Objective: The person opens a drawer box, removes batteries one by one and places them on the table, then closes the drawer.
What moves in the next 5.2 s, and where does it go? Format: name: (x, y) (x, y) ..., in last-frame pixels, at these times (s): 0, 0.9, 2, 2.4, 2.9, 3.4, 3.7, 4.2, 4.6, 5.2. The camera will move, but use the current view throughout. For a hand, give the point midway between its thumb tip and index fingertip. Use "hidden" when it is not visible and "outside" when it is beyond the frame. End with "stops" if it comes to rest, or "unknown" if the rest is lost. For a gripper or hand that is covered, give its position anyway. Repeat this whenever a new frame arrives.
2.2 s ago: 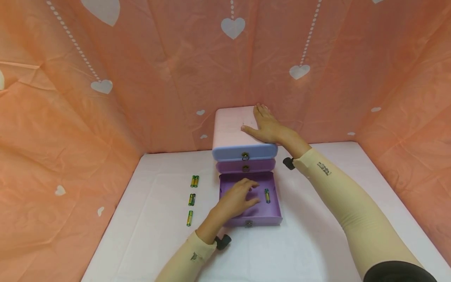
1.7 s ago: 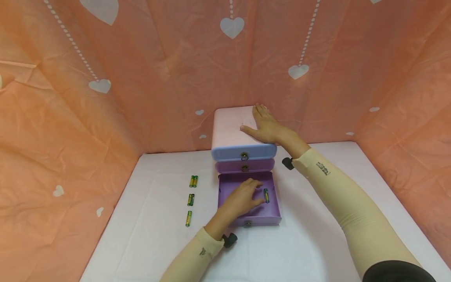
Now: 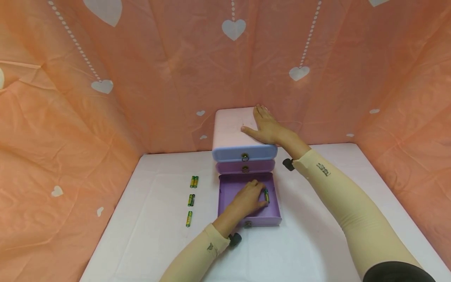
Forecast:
green and yellow battery: (267, 197) (266, 198) (246, 196) (238, 197) (223, 198) (207, 200) (198, 202) (187, 209) (186, 213) (186, 215)
left hand: (264, 197) (263, 198) (244, 197) (234, 198) (220, 199) (204, 202) (195, 204) (184, 210) (183, 215) (183, 217)

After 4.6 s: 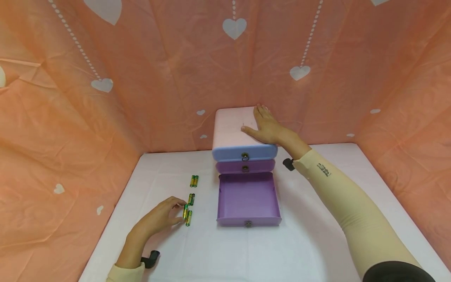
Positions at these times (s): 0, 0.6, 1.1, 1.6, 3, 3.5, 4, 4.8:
left hand: (183, 214) (182, 217) (182, 218) (182, 219) (191, 211) (206, 211) (220, 219) (237, 234)

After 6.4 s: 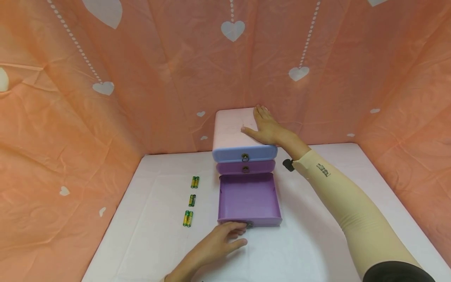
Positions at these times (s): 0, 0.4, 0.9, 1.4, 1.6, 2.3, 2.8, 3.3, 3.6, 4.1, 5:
purple drawer with ring pull: (249, 201) (249, 201) (250, 201) (251, 200) (252, 200) (253, 200) (253, 200) (252, 200) (252, 199) (250, 197) (247, 190)
left hand: (245, 236) (245, 236) (246, 237) (248, 236) (249, 235) (252, 235) (254, 234) (254, 234) (253, 232) (249, 227) (246, 211)

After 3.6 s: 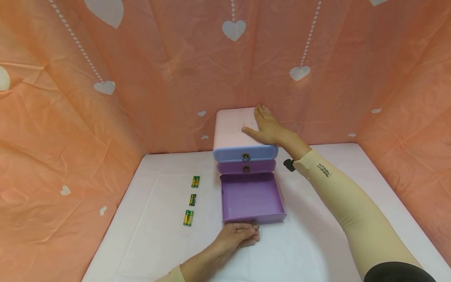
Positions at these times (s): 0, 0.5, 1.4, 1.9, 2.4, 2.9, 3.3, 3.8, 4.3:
purple drawer with ring pull: (252, 199) (250, 196) (248, 190) (247, 185) (247, 181) (247, 179) stops
left hand: (254, 232) (250, 227) (246, 211) (246, 201) (247, 193) (246, 188) stops

